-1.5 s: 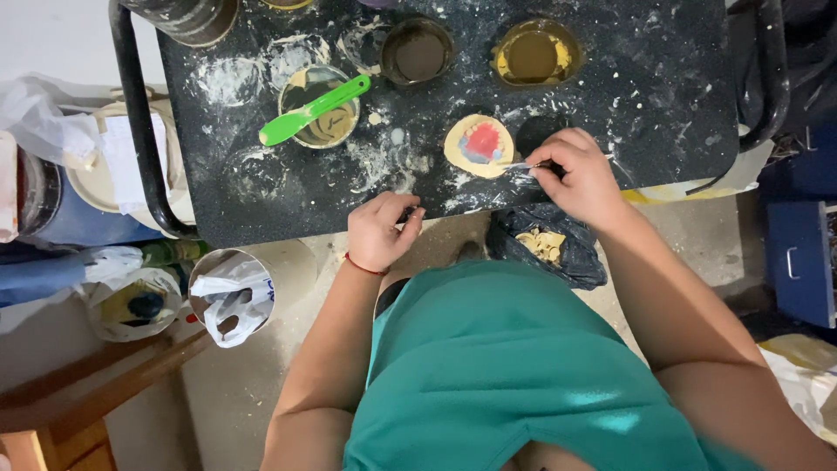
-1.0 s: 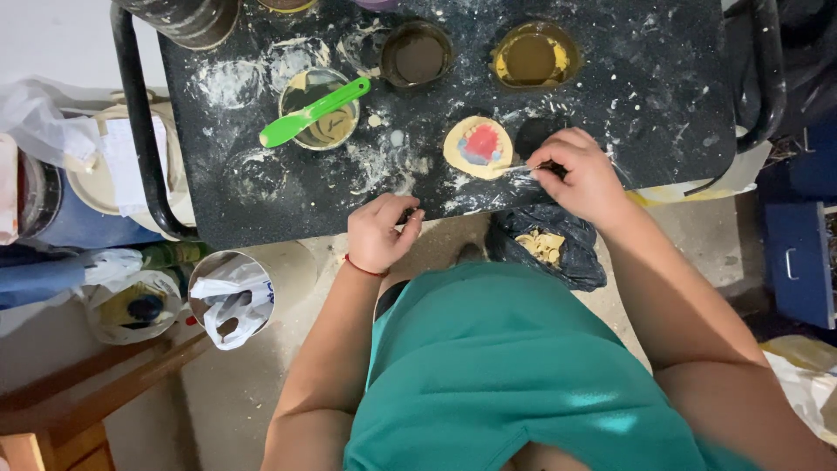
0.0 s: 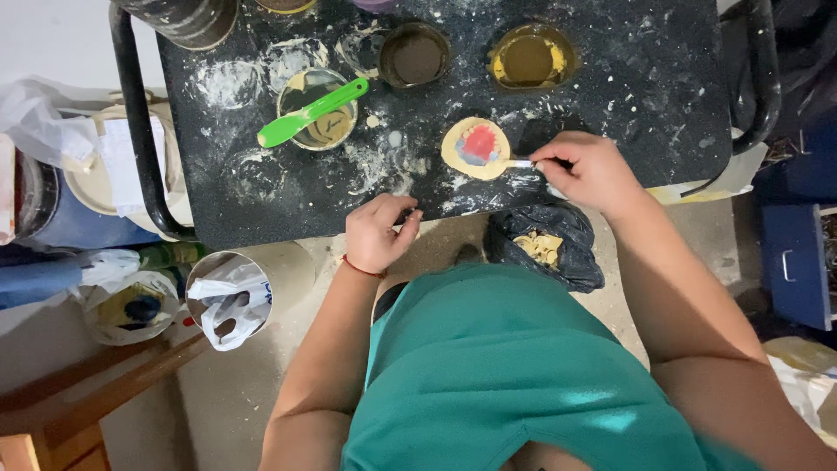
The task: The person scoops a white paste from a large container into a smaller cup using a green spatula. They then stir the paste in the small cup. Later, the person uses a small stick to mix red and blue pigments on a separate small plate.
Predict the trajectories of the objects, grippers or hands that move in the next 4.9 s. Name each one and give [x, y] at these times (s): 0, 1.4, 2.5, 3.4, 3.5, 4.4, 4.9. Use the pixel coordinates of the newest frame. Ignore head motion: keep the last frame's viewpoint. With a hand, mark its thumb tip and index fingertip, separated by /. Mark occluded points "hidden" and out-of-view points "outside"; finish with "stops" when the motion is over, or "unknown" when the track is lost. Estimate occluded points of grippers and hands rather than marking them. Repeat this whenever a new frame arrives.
thin metal spatula tool: [534, 164] [537, 163] [354, 108] [548, 158] [539, 151] [529, 184] [504, 206]
left hand: [418, 213]/[417, 204] [417, 213]/[415, 205] [354, 125]/[299, 42] [440, 185]/[449, 107] [444, 184]/[458, 97] [468, 192]/[465, 107] [456, 196]/[447, 110]
right hand: [538, 164]/[534, 160] [544, 171]/[539, 165] [359, 117]/[363, 112] [540, 164]/[543, 147] [536, 160]/[534, 142] [532, 200]/[530, 185] [501, 216]/[501, 198]

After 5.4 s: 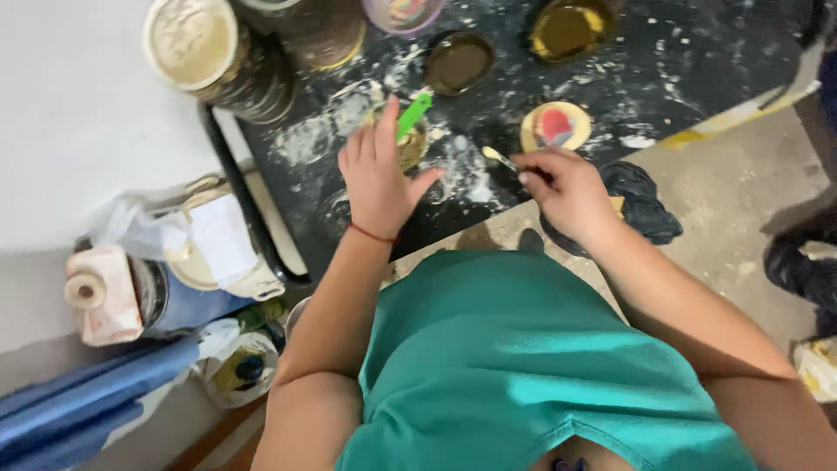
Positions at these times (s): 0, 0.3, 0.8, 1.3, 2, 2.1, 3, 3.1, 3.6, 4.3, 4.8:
thin metal spatula tool: [514, 166] [441, 137] [663, 97] [617, 132] [612, 106] [610, 129] [600, 147] [602, 154] [569, 182] [448, 152] [613, 144]
left hand: [443, 175]/[390, 102] [426, 156]/[386, 80] [501, 174]/[470, 95] [550, 188]/[499, 78] [521, 184]/[503, 96] [516, 171]/[526, 84] [547, 175]/[535, 90] [549, 174]/[534, 90] [521, 192]/[509, 117] [421, 159]/[380, 90] [523, 182]/[522, 97]
right hand: [524, 176]/[514, 160] [459, 160]/[443, 146] [666, 88]/[646, 103] [622, 109]/[605, 124] [610, 122]/[606, 108] [606, 140]/[604, 125] [607, 159]/[604, 147] [608, 163]/[604, 153] [573, 190]/[569, 181] [475, 168]/[460, 148] [617, 156]/[615, 139]

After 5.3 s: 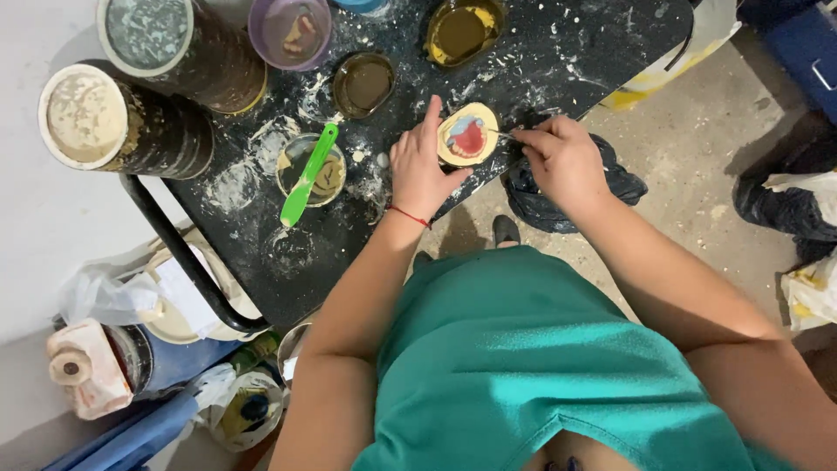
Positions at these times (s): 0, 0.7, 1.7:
thin metal spatula tool: [515, 136] [509, 168] [369, 177]
yellow plaster dental cast with red and blue center: [467, 135] [466, 133] [451, 142]
left hand: [466, 173]/[432, 97] [464, 188]/[425, 114] [351, 187]/[277, 126]
right hand: [528, 147]/[520, 135] [520, 180]/[511, 165] [395, 193]/[368, 164]

